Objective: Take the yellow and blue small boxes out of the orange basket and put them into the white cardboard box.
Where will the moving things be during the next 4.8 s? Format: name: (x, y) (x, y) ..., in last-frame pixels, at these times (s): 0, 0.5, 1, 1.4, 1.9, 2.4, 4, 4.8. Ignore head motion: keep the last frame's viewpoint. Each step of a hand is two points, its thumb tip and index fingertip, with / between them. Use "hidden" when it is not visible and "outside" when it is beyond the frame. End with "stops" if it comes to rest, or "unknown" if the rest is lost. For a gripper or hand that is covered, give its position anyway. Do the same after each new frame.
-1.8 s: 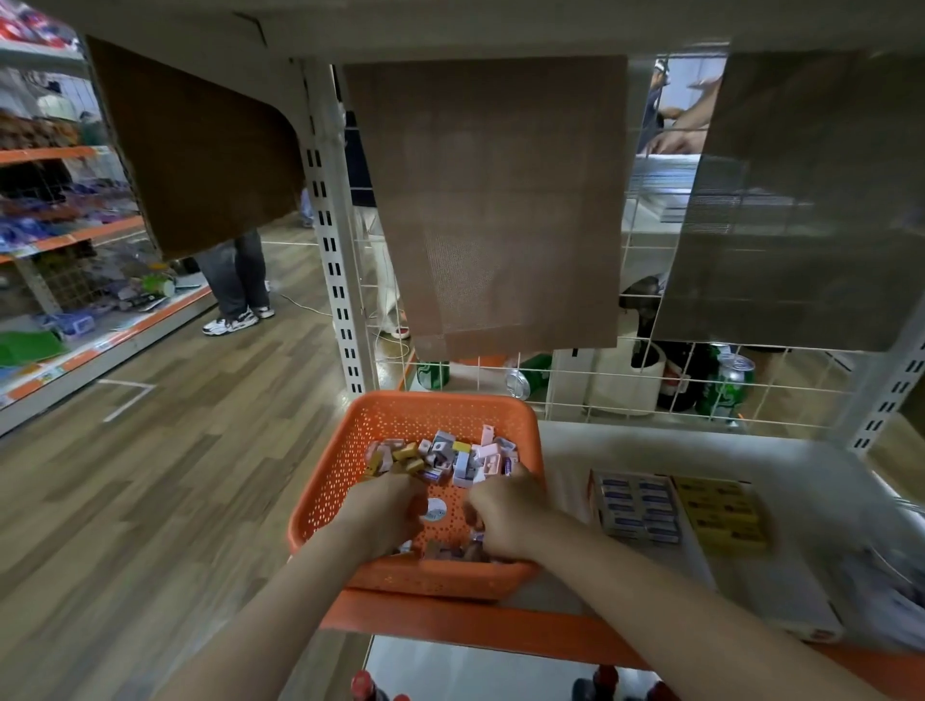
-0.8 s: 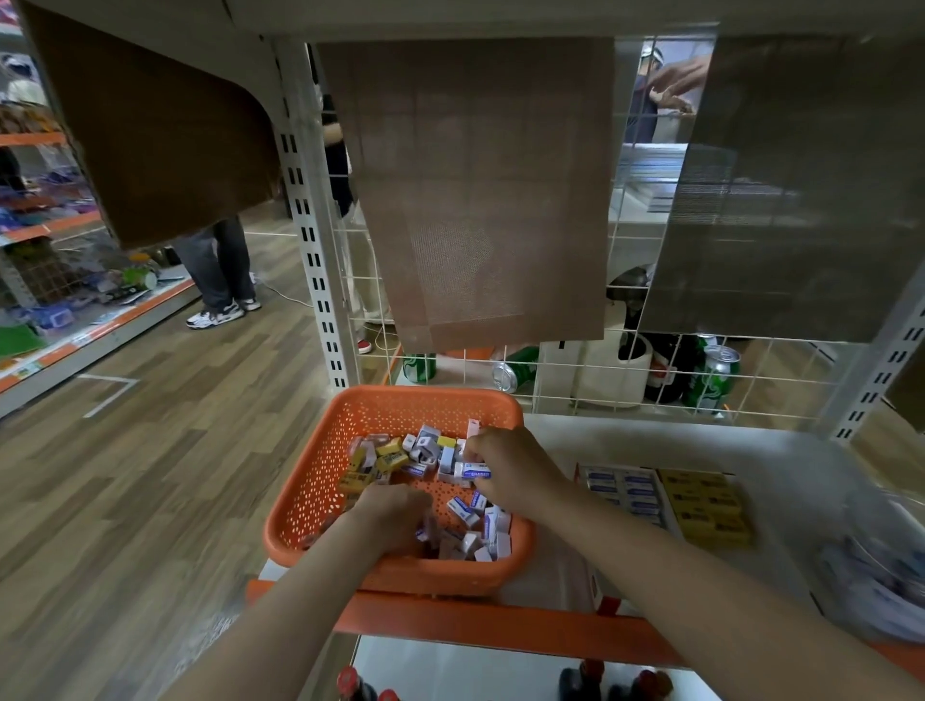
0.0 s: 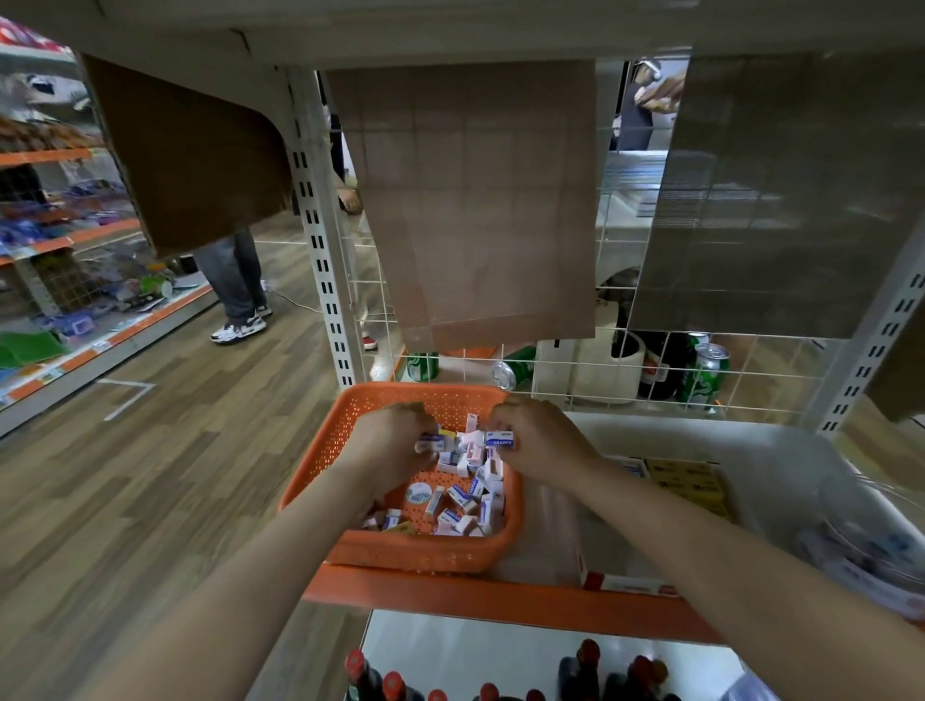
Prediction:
small blue and white box: (499, 438) (607, 439) (660, 476) (636, 495) (631, 501) hidden hidden hidden
small blue and white box: (431, 441) (523, 434) (579, 453) (572, 460) (575, 465) (597, 472) hidden hidden
left hand: (431, 437)/(438, 427) (524, 433)/(530, 418) (582, 448)/(590, 435) (578, 457)/(581, 452) (581, 465)/(585, 457) (598, 471)/(599, 461) (582, 537)/(577, 488) (591, 509)/(585, 467)
right hand: (500, 443)/(487, 422) (605, 447)/(596, 427) (651, 480)/(646, 466) (629, 494)/(623, 479) (609, 503)/(607, 479) (606, 486)/(604, 466) (602, 534)/(601, 532) (604, 480)/(603, 475)

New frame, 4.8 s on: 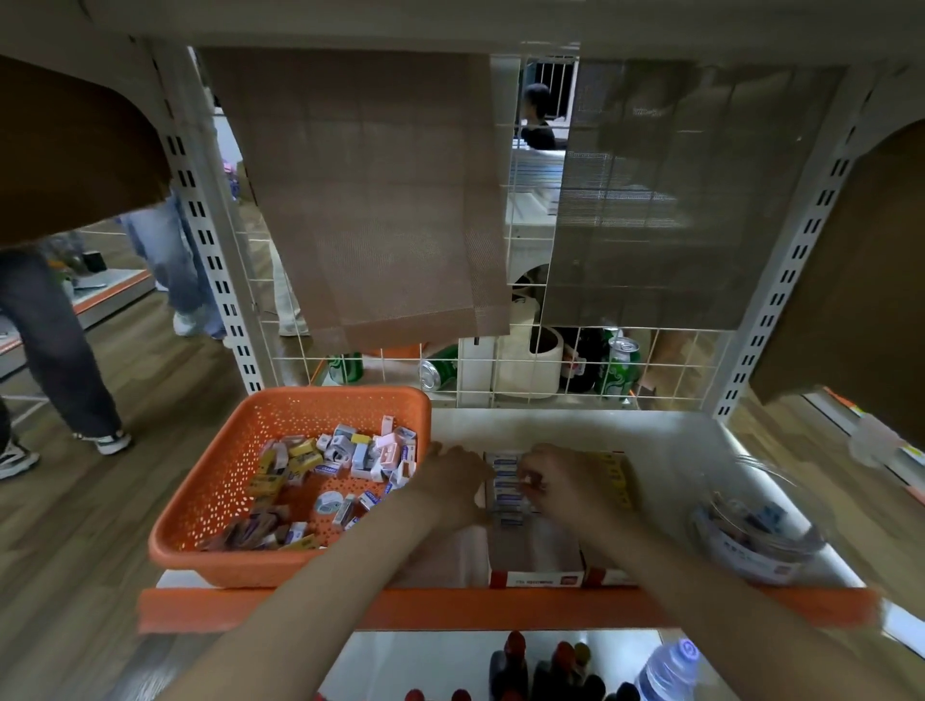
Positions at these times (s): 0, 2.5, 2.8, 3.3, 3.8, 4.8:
small blue and white box: hidden (372, 455) (397, 444) (462, 431) (545, 464) (515, 503)
small blue and white box: hidden hidden hidden (383, 431) (454, 442) (462, 456)
left hand: (499, 508)/(497, 465) (296, 471)/(301, 458) (338, 448)/(336, 439) (394, 430)/(394, 418) (463, 442)/(465, 425) (473, 451)/(477, 428)
right hand: (513, 477)/(513, 472) (358, 467)/(338, 435) (382, 457)/(372, 453) (454, 444)/(444, 426) (533, 469)/(531, 455) (496, 501)/(504, 488)

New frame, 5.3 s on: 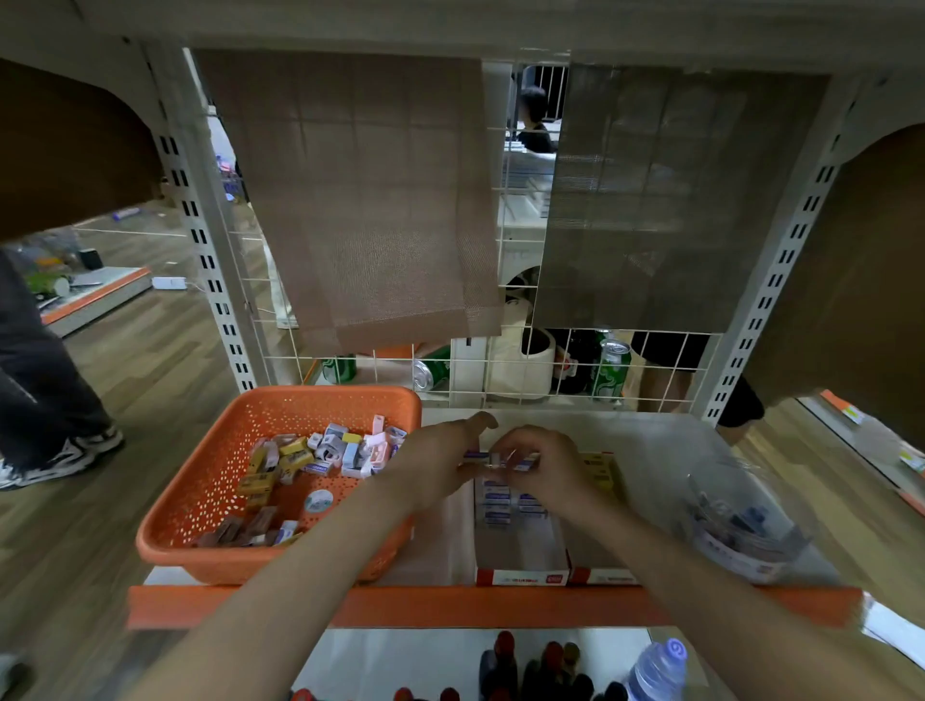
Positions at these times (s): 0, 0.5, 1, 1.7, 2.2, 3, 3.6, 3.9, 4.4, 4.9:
small blue and white box: (484, 458) (557, 434) (534, 496) (507, 509) hidden hidden hidden hidden hidden hidden
small yellow box: hidden hidden hidden hidden hidden hidden hidden (325, 470) (363, 454) (389, 426)
left hand: (494, 453)/(502, 407) (486, 466)/(492, 424) (480, 516)/(479, 475) (470, 534)/(473, 491) (466, 480)/(482, 443) (238, 438)/(252, 411) (234, 459)/(253, 436) (246, 468)/(251, 463) (282, 494)/(271, 476) (335, 435)/(332, 429)
right hand: (486, 476)/(490, 460) (536, 440)/(548, 434) (526, 510)/(521, 487) (507, 503)/(490, 490) (489, 460)/(490, 459) (308, 510)/(291, 499) (300, 524)/(269, 522) (320, 483)/(318, 467) (351, 465)/(350, 444) (377, 440)/(373, 417)

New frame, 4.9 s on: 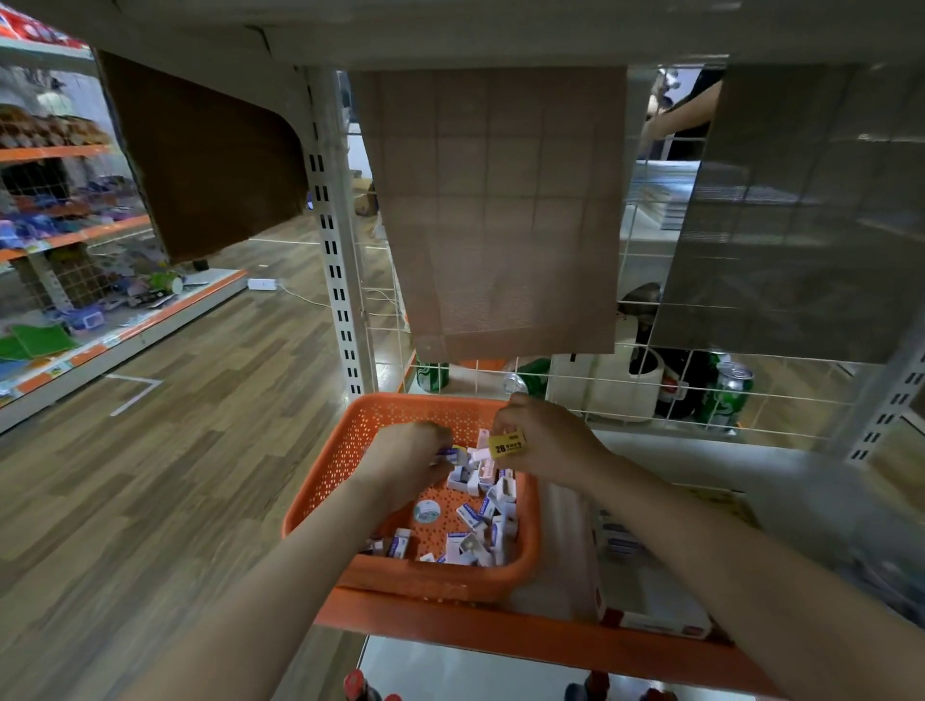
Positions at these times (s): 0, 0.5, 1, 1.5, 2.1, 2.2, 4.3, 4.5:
small yellow box: (507, 444) (635, 455) (769, 514) (741, 529) (732, 540) hidden hidden hidden
small blue and white box: (449, 454) (553, 455) (660, 492) (662, 499) (663, 500) (661, 499) (649, 546) (649, 548)
left hand: (454, 449)/(448, 442) (564, 450)/(554, 437) (666, 485)/(659, 465) (669, 494)/(660, 479) stops
right hand: (496, 457)/(491, 433) (628, 471)/(630, 451) (769, 524)/(776, 511) (741, 538)/(724, 514) (738, 528)/(723, 512) (725, 529)/(714, 500) (659, 539)/(628, 515) (657, 547)/(625, 524)

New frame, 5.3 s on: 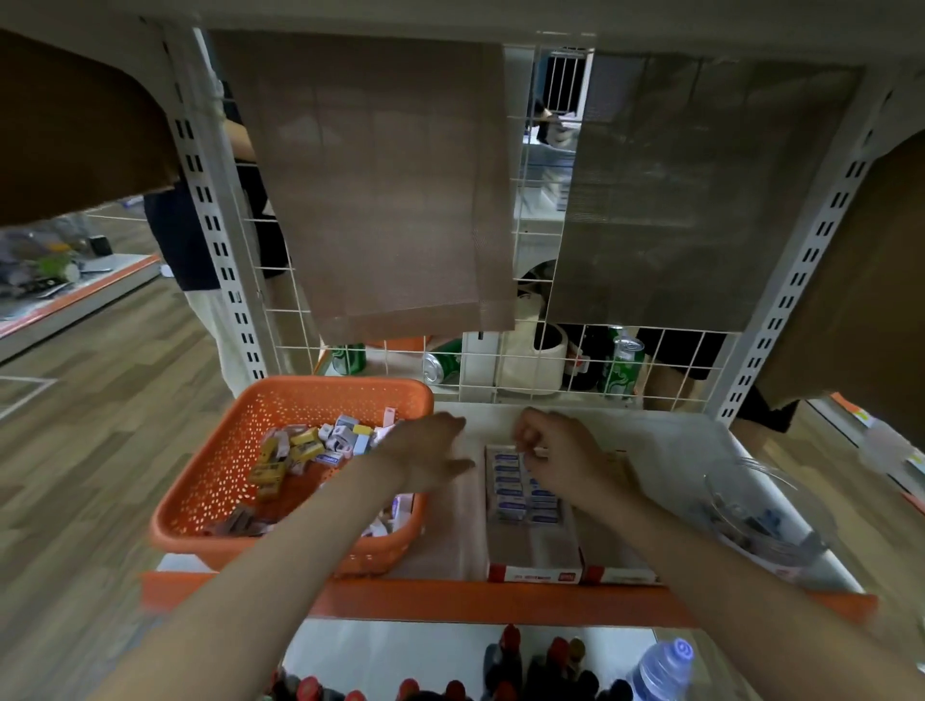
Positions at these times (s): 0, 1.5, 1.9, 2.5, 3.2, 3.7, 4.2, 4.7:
small blue and white box: hidden (350, 463) (361, 460) (443, 418) (551, 453) (552, 506) (542, 510) hidden
small blue and white box: hidden hidden hidden (369, 447) (474, 463) (490, 491) (485, 496) (491, 491)
left hand: (474, 459)/(467, 409) (307, 515)/(289, 494) (311, 506)/(297, 494) (366, 445)/(375, 426) (472, 460)/(477, 440) (488, 484)/(501, 456) (478, 490)/(495, 462) (487, 485)/(504, 457)
right hand: (524, 453)/(513, 444) (360, 457)/(355, 460) (366, 460)/(362, 455) (435, 423)/(429, 407) (547, 468)/(546, 443) (561, 506)/(556, 495) (542, 503)/(536, 495) (534, 504)/(524, 490)

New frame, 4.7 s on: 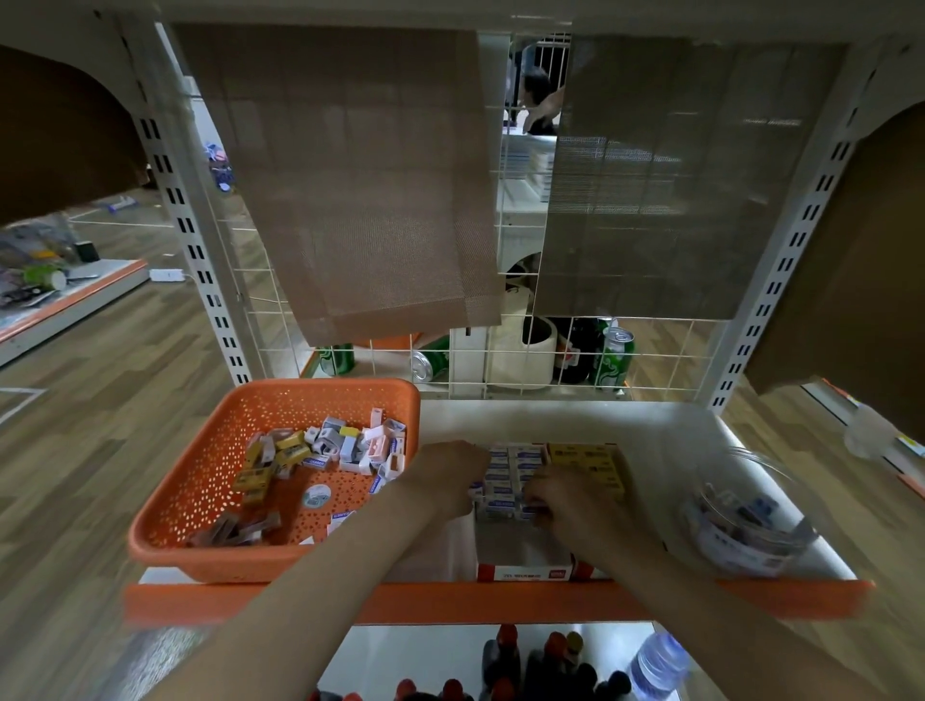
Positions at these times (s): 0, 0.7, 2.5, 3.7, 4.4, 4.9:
small blue and white box: (477, 490) (526, 439) hidden hidden hidden hidden
small blue and white box: hidden hidden hidden (338, 452) (330, 456) (377, 444)
small yellow box: hidden hidden hidden hidden (290, 461) (322, 455)
left hand: (472, 484)/(490, 455) (488, 472)/(484, 440) (352, 419)/(362, 414) (269, 457)/(274, 437) (289, 458)/(292, 440) (318, 446)/(328, 426)
right hand: (521, 502)/(511, 488) (520, 454)/(533, 442) (435, 449)/(437, 453) (344, 455)/(339, 448) (325, 476)/(312, 451) (354, 471)/(377, 433)

